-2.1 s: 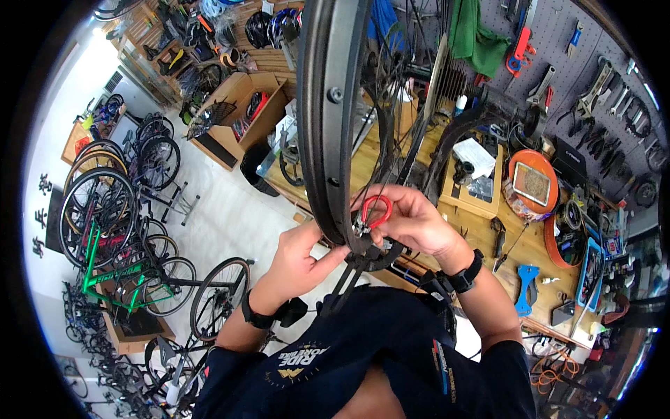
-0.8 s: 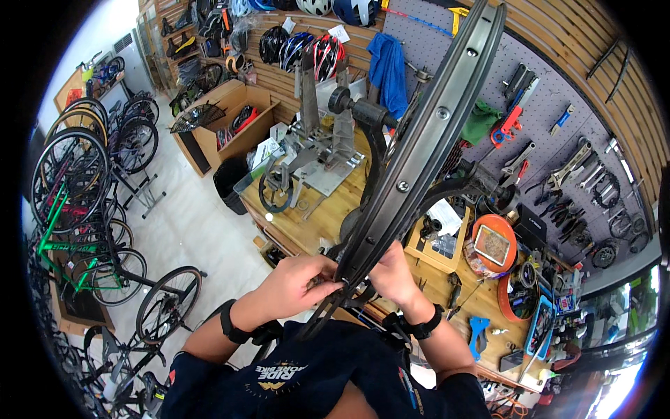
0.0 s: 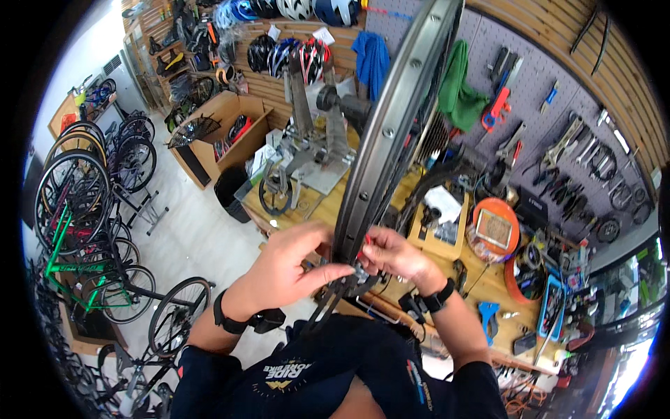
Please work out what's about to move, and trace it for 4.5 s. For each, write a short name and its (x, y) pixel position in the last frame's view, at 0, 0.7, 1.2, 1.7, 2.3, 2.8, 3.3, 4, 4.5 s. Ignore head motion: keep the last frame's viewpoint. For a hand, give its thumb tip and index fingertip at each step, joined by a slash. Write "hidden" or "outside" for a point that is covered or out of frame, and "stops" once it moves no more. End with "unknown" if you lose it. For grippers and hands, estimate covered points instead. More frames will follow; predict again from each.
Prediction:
red spoke wrench: (365, 249) (353, 241) (369, 222) (369, 245) (360, 244) (355, 243) (357, 239) (369, 238) (363, 239)
black bicycle wheel: (393, 136) (373, 153) (367, 159) (356, 168) (343, 173) (347, 168) (358, 166) (355, 161) (357, 159)
left hand: (349, 273)/(341, 249) (341, 273)/(347, 241) (341, 277)/(341, 250) (341, 279)/(343, 256) (342, 281)/(342, 260) (343, 280)/(340, 256) (341, 280)/(344, 258) (345, 282)/(347, 261) (347, 282)/(351, 259)
right hand: (363, 248)/(347, 242) (348, 243)/(352, 238) (363, 223)/(372, 210) (373, 245)/(367, 236) (365, 240)/(355, 235) (359, 246)/(346, 235) (346, 235)/(349, 242) (367, 234)/(361, 225) (361, 240)/(352, 226)

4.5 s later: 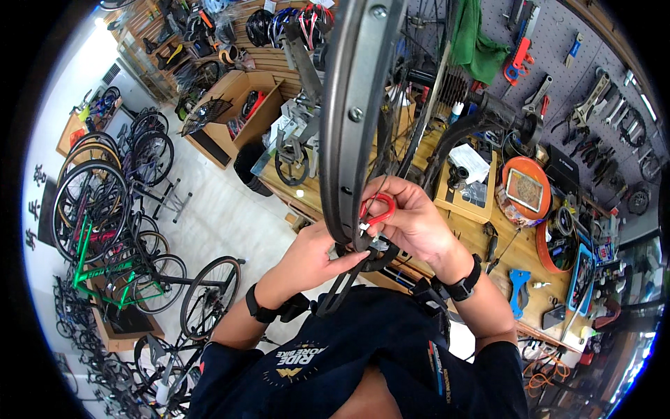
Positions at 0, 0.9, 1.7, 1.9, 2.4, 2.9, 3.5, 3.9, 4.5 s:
red spoke wrench: (377, 209) (382, 222) (384, 209) (383, 210) (383, 195) (387, 219) (381, 218) (375, 213) (384, 215)
black bicycle wheel: (364, 117) (406, 101) (407, 69) (399, 82) (364, 125) (347, 132) (354, 128) (351, 126) (407, 83)
left hand: (364, 257)/(367, 231) (364, 254)/(368, 236) (360, 254)/(358, 231) (359, 255)/(358, 232) (356, 257)/(353, 228) (358, 258)/(354, 233) (358, 257)/(353, 230) (357, 258)/(353, 228) (362, 255)/(347, 237)
right hand: (374, 211)/(362, 195) (382, 209)/(364, 212) (361, 205)/(372, 204) (371, 207)/(381, 206) (384, 193)/(393, 196) (381, 216)/(379, 203) (381, 219)/(371, 200) (388, 220)/(360, 199) (393, 219)/(356, 193)

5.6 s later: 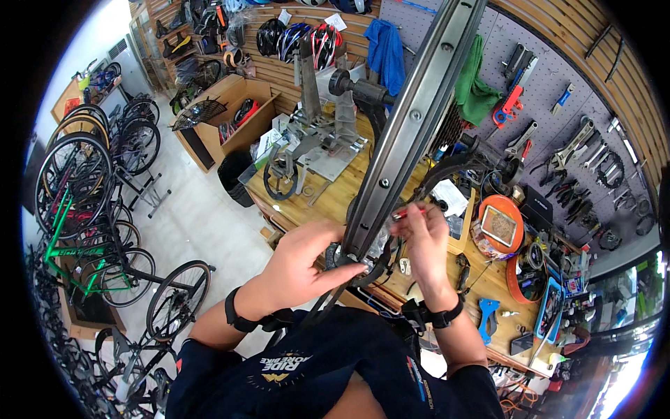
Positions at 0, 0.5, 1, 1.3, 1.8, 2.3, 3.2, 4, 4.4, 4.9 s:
red spoke wrench: (406, 214) (378, 226) (376, 225) (374, 227) hidden hidden (370, 228) hidden hidden (400, 213)
black bicycle wheel: (414, 131) (395, 141) (386, 140) (400, 124) (422, 131) (412, 128) (371, 146) (430, 132) (422, 135) (399, 135)
left hand: (361, 270)/(353, 240) (355, 268)/(342, 243) (353, 269)/(338, 247) (353, 266)/(339, 248) (357, 269)/(340, 248) (356, 272)/(351, 250) (352, 271)/(350, 245) (359, 271)/(347, 252) (356, 274)/(353, 253) (359, 271)/(354, 247)
right hand: (406, 209)/(402, 206) (382, 232)/(355, 210) (383, 230)/(359, 210) (379, 231)/(355, 214) (393, 224)/(359, 208) (362, 230)/(361, 231) (389, 226)/(362, 211) (382, 236)/(363, 215) (369, 231)/(361, 225) (399, 215)/(396, 202)

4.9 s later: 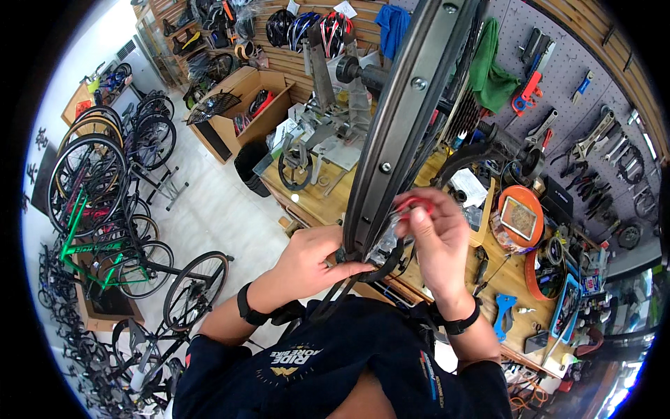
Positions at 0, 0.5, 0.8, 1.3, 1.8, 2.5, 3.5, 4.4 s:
red spoke wrench: (412, 207) (388, 223) (388, 220) (389, 222) (394, 213) hidden (387, 231) (364, 228)
black bicycle wheel: (410, 124) (401, 131) (411, 121) (431, 99) (412, 117) (435, 109) (436, 97) (367, 134)
left hand: (368, 269)/(364, 243) (370, 269)/(365, 245) (371, 269)/(363, 246) (370, 268)/(367, 249) (365, 270)/(362, 241) (365, 269)/(361, 246) (366, 270)/(364, 249) (356, 258)/(350, 233)
right hand: (411, 210)/(409, 195) (404, 217)/(376, 201) (401, 218)/(376, 198) (385, 228)/(370, 215) (394, 213)/(388, 203) (401, 218)/(377, 201) (392, 236)/(366, 213) (367, 231)/(357, 208)

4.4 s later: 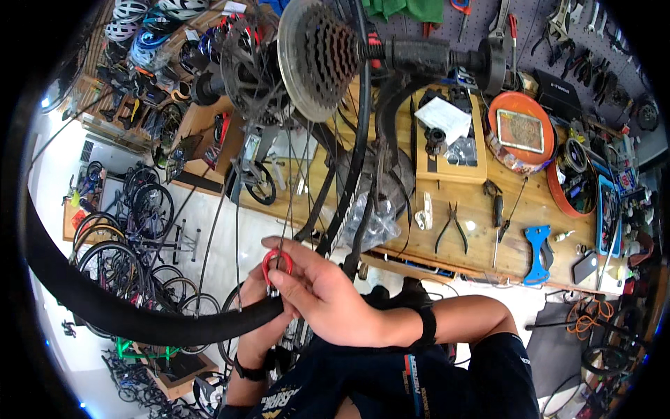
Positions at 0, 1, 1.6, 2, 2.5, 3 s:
black bicycle wheel: (251, 147) (233, 187) (199, 222) (197, 223) (198, 222) (209, 169)
left hand: (300, 288)/(286, 262) (308, 307)/(280, 278) (306, 307)/(285, 288) (306, 303)/(285, 286) (306, 304)/(287, 287) (314, 303)/(295, 277)
right hand: (274, 275)/(265, 245) (274, 280)/(256, 255) (286, 267)/(257, 260) (272, 242)/(265, 254) (272, 246)/(267, 258) (298, 271)/(265, 260)

